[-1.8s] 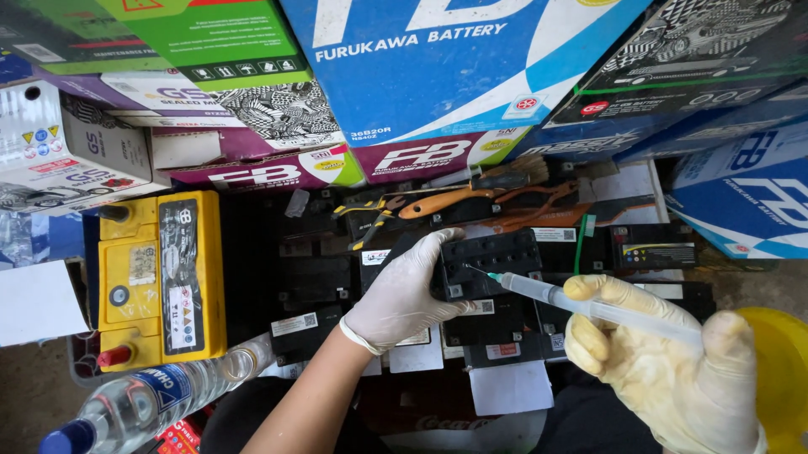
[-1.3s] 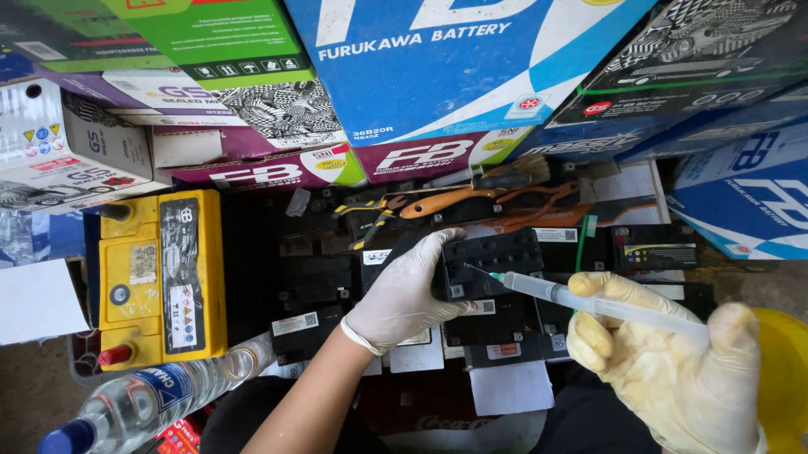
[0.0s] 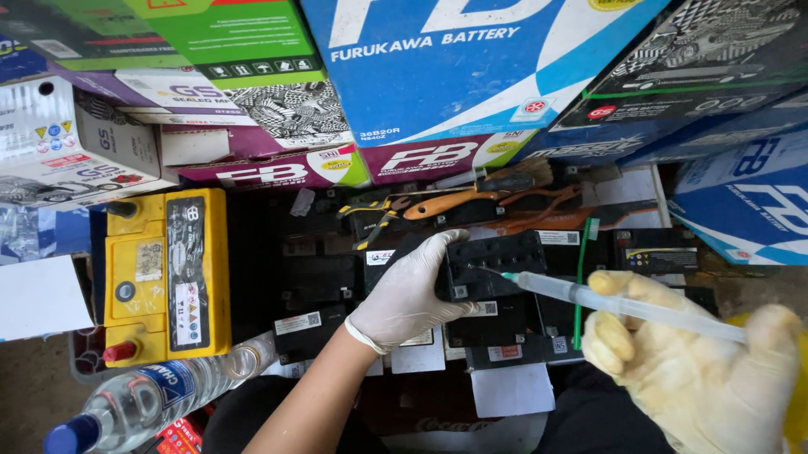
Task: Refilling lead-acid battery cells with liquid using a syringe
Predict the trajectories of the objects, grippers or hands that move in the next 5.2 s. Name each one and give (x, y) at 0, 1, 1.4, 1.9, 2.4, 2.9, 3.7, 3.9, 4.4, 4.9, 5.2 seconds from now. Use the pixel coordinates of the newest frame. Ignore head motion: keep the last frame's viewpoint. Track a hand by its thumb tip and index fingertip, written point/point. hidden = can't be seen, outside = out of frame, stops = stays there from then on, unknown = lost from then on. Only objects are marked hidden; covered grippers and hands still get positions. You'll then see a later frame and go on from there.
clear plastic syringe with green needle hub: (593, 299) (563, 304) (560, 305) (559, 306) (559, 305) (559, 304) (555, 302) stops
right hand: (778, 307)/(591, 287) (713, 314)/(556, 287) (704, 314)/(549, 293) (691, 314)/(548, 300) (689, 311)/(554, 296) (684, 305)/(557, 292) (657, 309)/(561, 292) (650, 305)/(560, 293) (658, 302)/(561, 293) (646, 301)/(563, 294) (646, 299)/(561, 297)

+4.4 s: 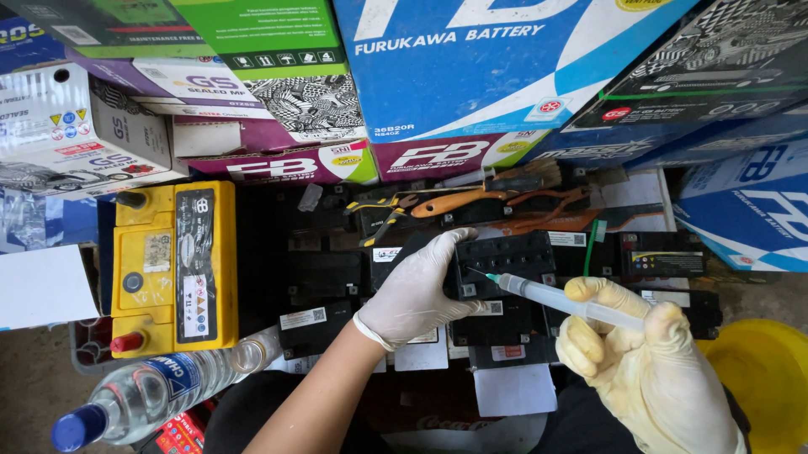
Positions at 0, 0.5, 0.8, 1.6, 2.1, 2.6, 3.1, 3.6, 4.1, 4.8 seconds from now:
clear plastic syringe with green needle hub: (563, 300) (562, 300) (562, 299) (560, 300) (558, 295) (559, 293) (558, 295) (557, 294) (557, 292) (618, 257)
right hand: (670, 303)/(570, 293) (658, 302)/(572, 294) (658, 299)/(570, 296) (654, 304)/(559, 293) (642, 295)/(560, 292) (635, 295)/(564, 288) (628, 295)/(563, 289) (617, 293)/(565, 290) (614, 291)/(565, 292) (696, 276)/(665, 218)

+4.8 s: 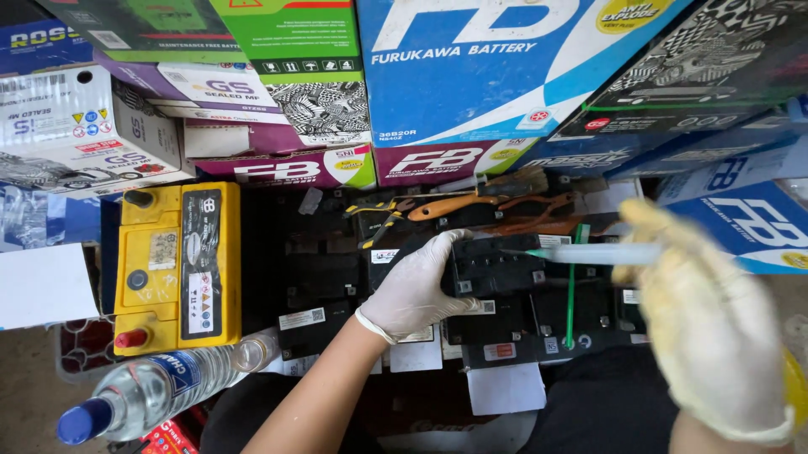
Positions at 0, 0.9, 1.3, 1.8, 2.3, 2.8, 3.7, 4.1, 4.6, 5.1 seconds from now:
clear plastic syringe with green needle hub: (603, 253) (530, 197) (521, 199) (510, 202) (508, 198) (508, 192) (627, 187) (654, 188) (645, 188) (615, 195)
left hand: (470, 309)/(466, 236) (470, 310)/(468, 236) (469, 309)/(469, 237) (477, 309)/(469, 236) (472, 308)/(471, 234) (471, 308)/(470, 234) (477, 306)/(474, 238) (480, 308)/(486, 239) (487, 303)/(488, 236) (480, 305)/(479, 237)
right hand: (673, 269)/(645, 218) (567, 155)/(542, 136) (553, 164)/(527, 140) (529, 176)/(504, 164) (533, 167)/(502, 164) (534, 161)/(503, 154) (697, 165)/(664, 145) (728, 167)/(687, 142) (701, 168)/(664, 144) (657, 170)/(624, 159)

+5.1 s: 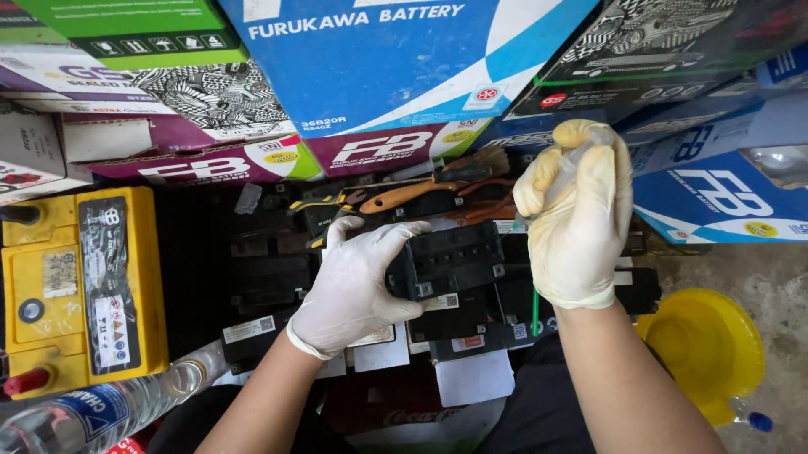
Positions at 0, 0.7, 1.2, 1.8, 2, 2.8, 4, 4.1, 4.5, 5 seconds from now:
clear plastic syringe with green needle hub: (562, 180) (545, 178) (545, 170) (540, 183) (547, 180) (560, 183) (552, 169) (550, 169) (544, 167) (524, 190)
right hand: (604, 151)/(570, 139) (572, 150)/(537, 143) (573, 141)/(534, 132) (573, 156)/(556, 142) (582, 152)/(556, 147) (604, 158)/(572, 152) (592, 146)/(551, 136) (587, 146)/(547, 138) (579, 146)/(537, 138) (550, 156)/(531, 149)

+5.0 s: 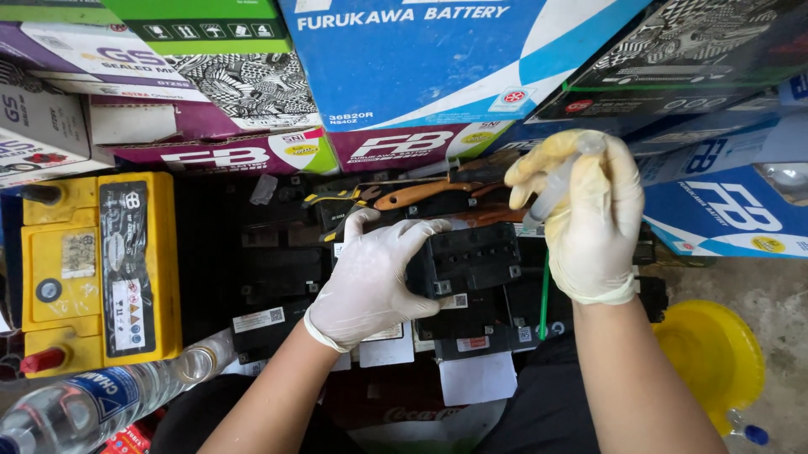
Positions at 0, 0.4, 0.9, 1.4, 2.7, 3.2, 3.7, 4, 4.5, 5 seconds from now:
clear plastic syringe with green needle hub: (555, 189) (558, 167) (566, 156) (621, 162) (566, 205) (542, 207) (518, 225) (511, 226) (508, 224) (503, 225)
right hand: (586, 156)/(565, 148) (586, 142)/(552, 138) (598, 131)/(560, 126) (680, 135)/(661, 102) (697, 153)/(596, 201) (650, 156)/(559, 209) (586, 172)/(531, 222) (567, 178)/(522, 207) (590, 158)/(507, 194) (536, 166)/(497, 181)

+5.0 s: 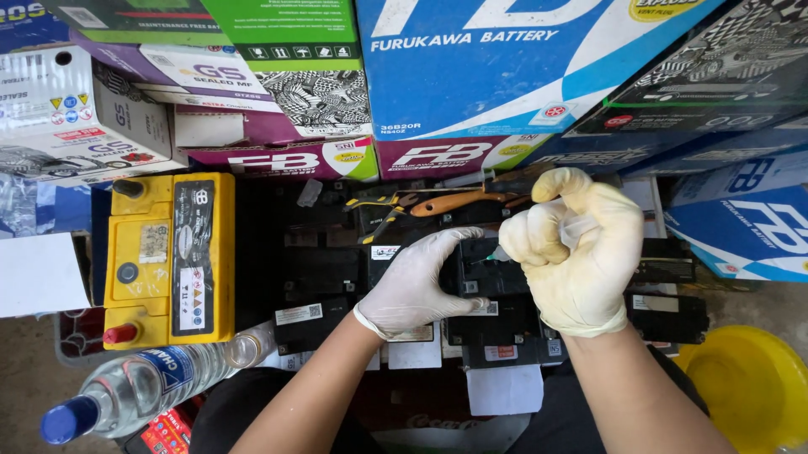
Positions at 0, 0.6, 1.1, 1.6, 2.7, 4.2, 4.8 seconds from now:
clear plastic syringe with green needle hub: (548, 237) (544, 235) (545, 232) (580, 221) outside (727, 406) (710, 398)
small black battery with open cells: (500, 265) (500, 266) (500, 266) (501, 245) stops
left hand: (480, 308)/(482, 236) (479, 306)/(481, 235) (481, 308)/(480, 233) (483, 316)/(473, 218) outside (718, 404)/(690, 401) (717, 403)/(688, 400)
right hand: (582, 184)/(545, 196) (582, 185)/(534, 186) (585, 180)/(552, 172) (598, 228)/(595, 187) outside (699, 408)/(726, 385) (689, 400)/(696, 383)

